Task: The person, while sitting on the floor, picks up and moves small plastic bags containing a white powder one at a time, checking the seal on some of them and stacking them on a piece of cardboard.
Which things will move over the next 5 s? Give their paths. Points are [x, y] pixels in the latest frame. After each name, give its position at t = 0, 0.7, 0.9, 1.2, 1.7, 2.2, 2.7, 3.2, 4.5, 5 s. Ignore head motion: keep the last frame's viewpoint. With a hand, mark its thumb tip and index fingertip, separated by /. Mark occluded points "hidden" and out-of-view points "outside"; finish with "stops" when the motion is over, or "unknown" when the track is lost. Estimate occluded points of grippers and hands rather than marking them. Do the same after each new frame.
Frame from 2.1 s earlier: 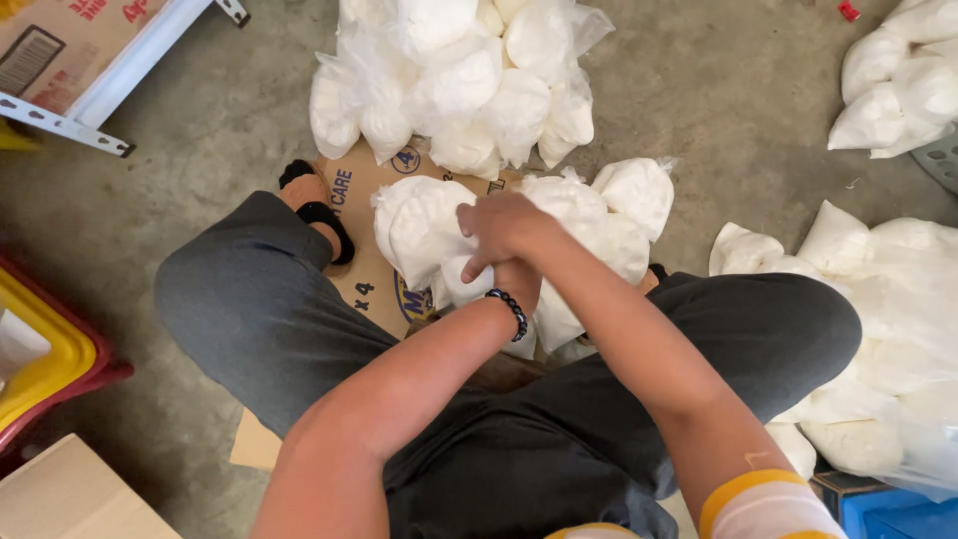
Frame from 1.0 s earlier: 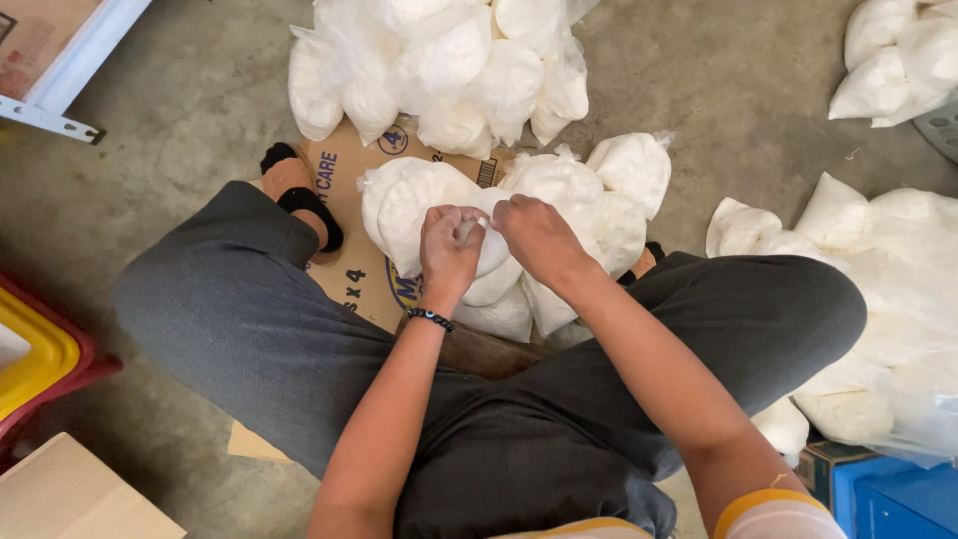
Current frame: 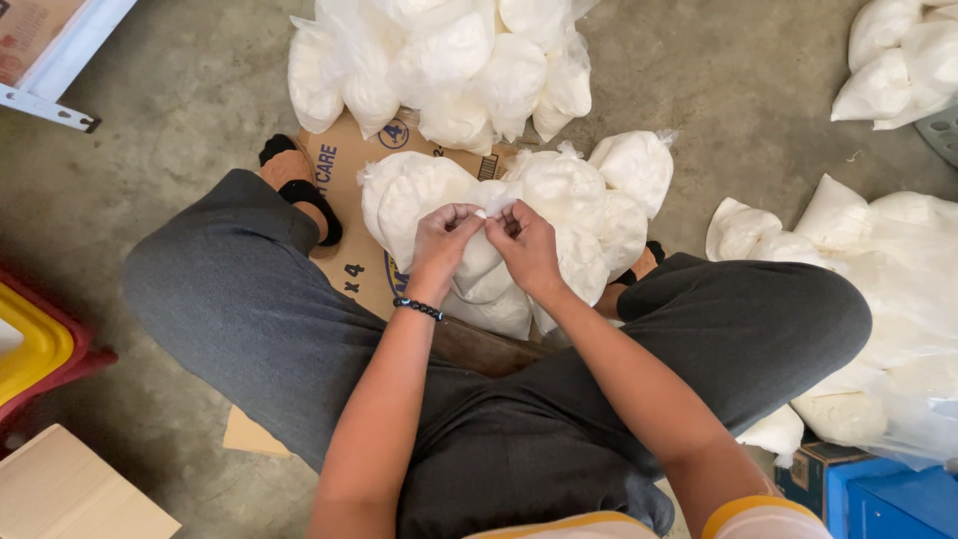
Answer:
plastic bag of white powder: [484, 258] [484, 257] [486, 259] [490, 248] [482, 212] [512, 209] [673, 146] [702, 152] [657, 167] [657, 167]
left hand: [481, 217]/[481, 213] [480, 223]/[478, 219] [482, 227]/[477, 222] [492, 232]/[495, 194] [410, 197]/[438, 183] [489, 222]/[474, 201] [643, 108]/[623, 108] [677, 152]/[660, 124] [418, 119]/[395, 85] [432, 34]/[433, 38]
right hand: [488, 223]/[494, 225] [490, 221]/[490, 219] [489, 225]/[495, 215] [487, 232]/[491, 219] [509, 198]/[521, 171] [523, 188]/[532, 166] [676, 119]/[655, 123] [714, 147]/[716, 160] [474, 129]/[467, 73] [482, 68]/[476, 64]

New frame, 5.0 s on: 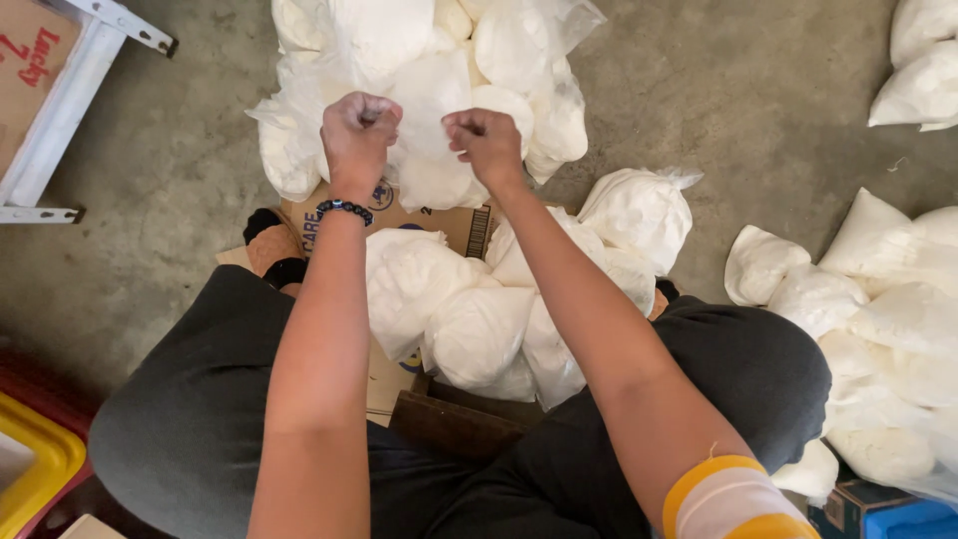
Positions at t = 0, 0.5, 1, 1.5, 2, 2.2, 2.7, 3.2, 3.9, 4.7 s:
plastic bag of white powder: [422, 112] [418, 139] [464, 277] [483, 304] [482, 303] [477, 305] [481, 294] [477, 291] [541, 250] [505, 273]
left hand: [392, 110]/[394, 114] [370, 83]/[369, 84] [438, 268]/[444, 266] [444, 335]/[445, 292] [440, 346]/[437, 285] [471, 376]/[435, 271] [425, 317]/[426, 304] [442, 291]/[435, 261] [445, 315]/[432, 295] [468, 296]/[496, 255]
right hand: [452, 131]/[445, 126] [492, 99]/[504, 81] [507, 289]/[517, 282] [542, 305]/[550, 298] [523, 318]/[518, 301] [520, 314]/[515, 306] [514, 339]/[507, 265] [472, 290]/[477, 284] [570, 245]/[578, 227] [540, 267]/[555, 273]

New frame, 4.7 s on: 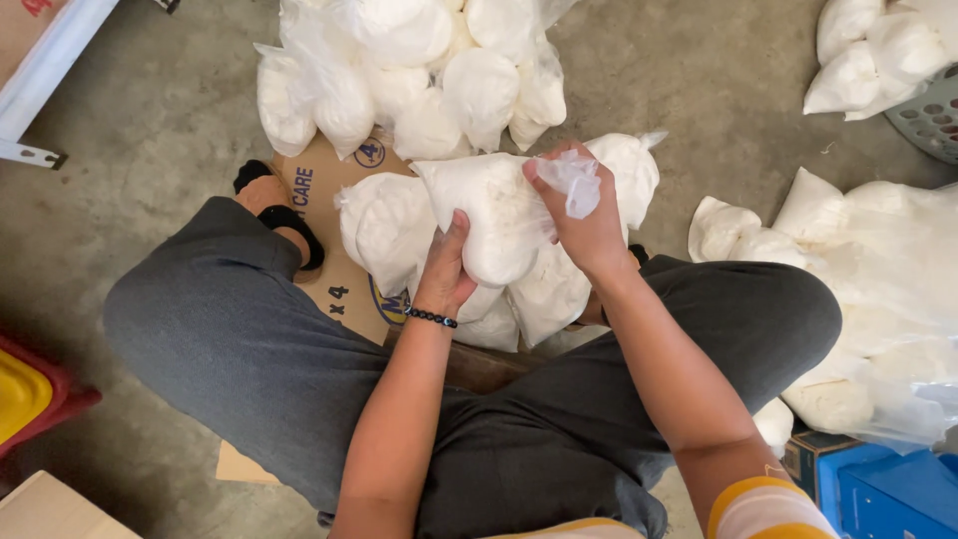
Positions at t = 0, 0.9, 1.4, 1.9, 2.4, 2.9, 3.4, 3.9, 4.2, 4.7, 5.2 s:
plastic bag of white powder: [488, 214] [496, 264] [473, 265] [470, 223] [462, 210] [472, 212] [481, 209] [469, 214] [445, 207] [432, 209] [462, 232]
left hand: [455, 215]/[480, 191] [510, 297]/[492, 217] [500, 257]/[489, 213] [420, 209]/[425, 213] [395, 203]/[409, 195] [409, 203]/[418, 199] [416, 202]/[423, 200] [398, 205]/[409, 198] [370, 208]/[390, 200] [356, 206]/[383, 194] [441, 233]/[440, 228]
right hand: [526, 166]/[539, 176] [483, 239]/[472, 225] [436, 239]/[459, 228] [525, 166]/[543, 143] [484, 196]/[472, 182] [511, 171]/[489, 164] [526, 154]/[513, 149] [516, 159]/[493, 163] [469, 225]/[453, 226] [470, 285]/[468, 289] [520, 253]/[517, 178]

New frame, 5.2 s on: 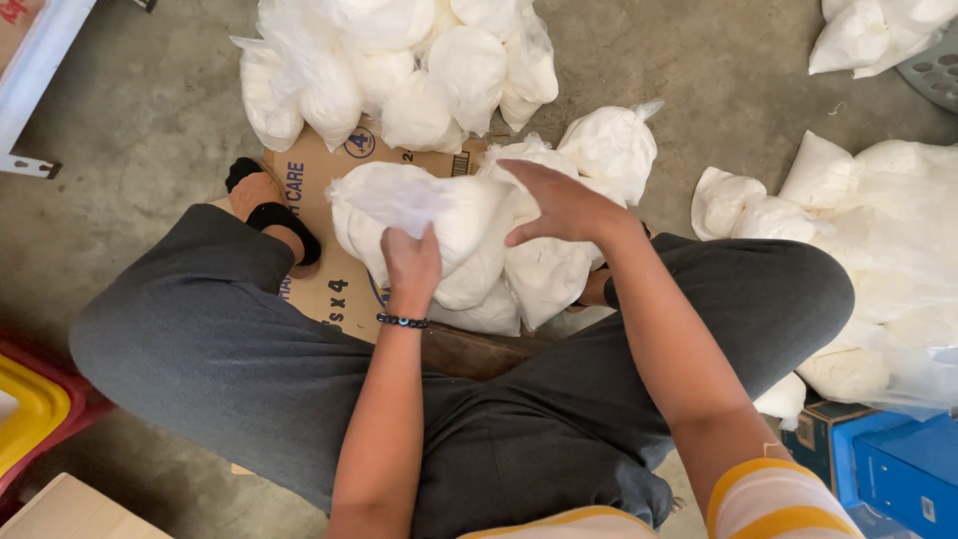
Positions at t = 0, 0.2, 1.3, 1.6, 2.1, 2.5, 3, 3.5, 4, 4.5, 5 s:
plastic bag of white powder: [454, 222] [471, 239] [473, 245] [470, 254] [469, 261] stops
left hand: [432, 224]/[431, 218] [454, 232]/[457, 210] [458, 194]/[467, 207] [488, 192]/[471, 197] [485, 287]/[475, 214] [471, 247]/[476, 205] [498, 241]/[487, 204] [488, 228]/[486, 202] [478, 219]/[480, 196] [476, 213]/[479, 196] [483, 218]/[478, 190]
right hand: [513, 241]/[506, 163] [485, 271]/[475, 180] [488, 263]/[469, 215] [472, 286]/[473, 254] [461, 249]/[461, 230] [450, 278]/[437, 259] [446, 296]/[435, 281] [434, 306]/[432, 286] [436, 284]/[433, 273] [522, 214]/[500, 148] [468, 271]/[444, 255]

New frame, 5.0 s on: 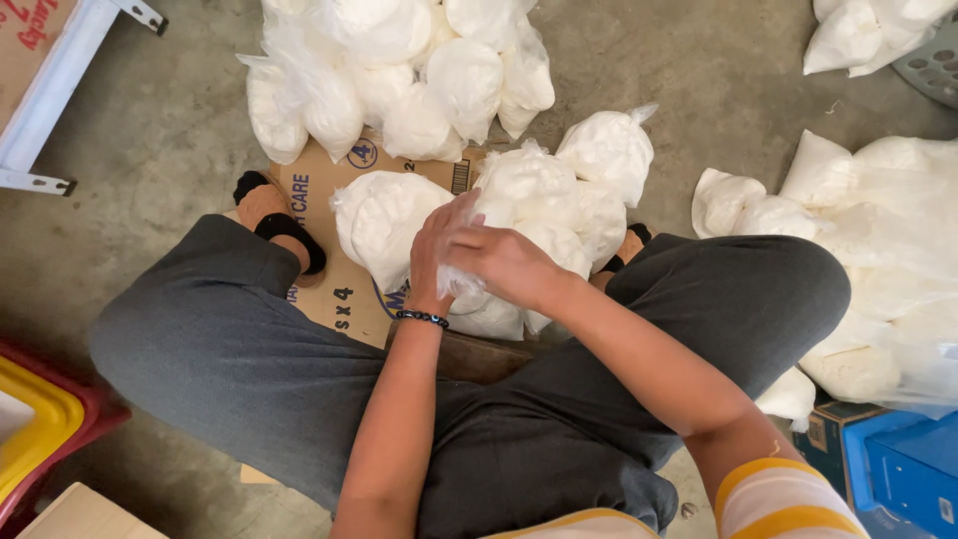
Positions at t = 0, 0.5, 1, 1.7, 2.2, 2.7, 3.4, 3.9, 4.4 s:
plastic bag of white powder: [473, 266] [482, 247] [476, 248] [473, 248] [458, 245] [444, 252] [468, 255] [475, 258] [481, 266]
left hand: [481, 221]/[475, 193] [474, 213]/[474, 198] [484, 228]/[481, 219] [476, 217]/[474, 216] [493, 206]/[493, 214] [482, 234]/[472, 222] [468, 248]/[473, 237] [472, 228]/[470, 222] [473, 225]/[480, 220]
right hand: [467, 273]/[443, 258] [451, 326]/[409, 307] [483, 260]/[484, 253] [502, 247]/[506, 262] [428, 231]/[411, 232] [495, 190]/[510, 184] [470, 214]/[461, 214] [487, 228]/[487, 225] [485, 231]/[484, 232]

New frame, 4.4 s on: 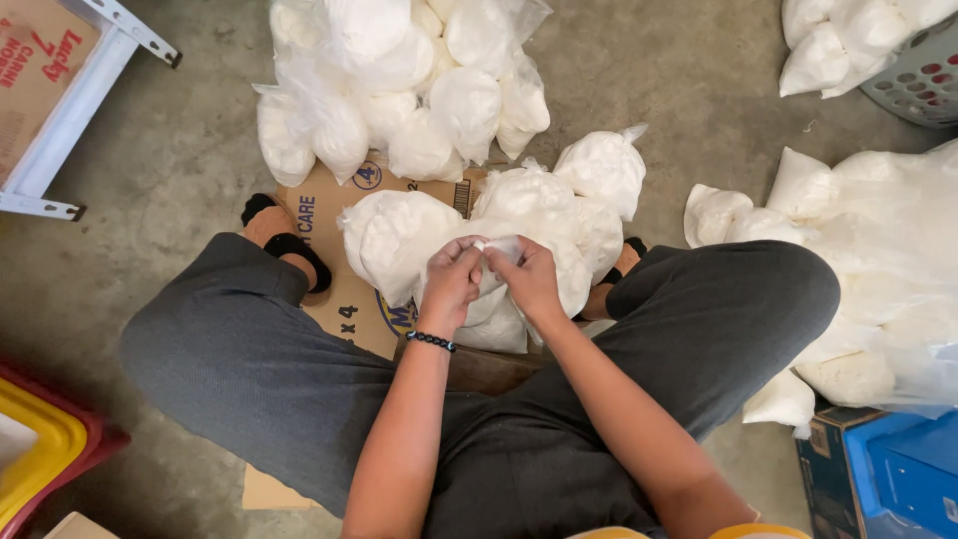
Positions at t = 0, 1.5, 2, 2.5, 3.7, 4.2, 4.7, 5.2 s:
plastic bag of white powder: [486, 287] [481, 291] [483, 290] [480, 257] [615, 150] [625, 178] stops
left hand: [479, 248]/[485, 243] [481, 264]/[474, 255] [472, 265]/[480, 247] [417, 241]/[447, 229] [622, 145]/[588, 126] [628, 164]/[610, 141] [572, 151]/[562, 132] [457, 140]/[417, 91]
right hand: [490, 253]/[489, 255] [489, 261]/[493, 251] [478, 258]/[481, 248] [482, 263]/[489, 227] [664, 151]/[676, 143] [664, 186]/[670, 201] [628, 122]/[649, 105] [474, 157]/[506, 133]

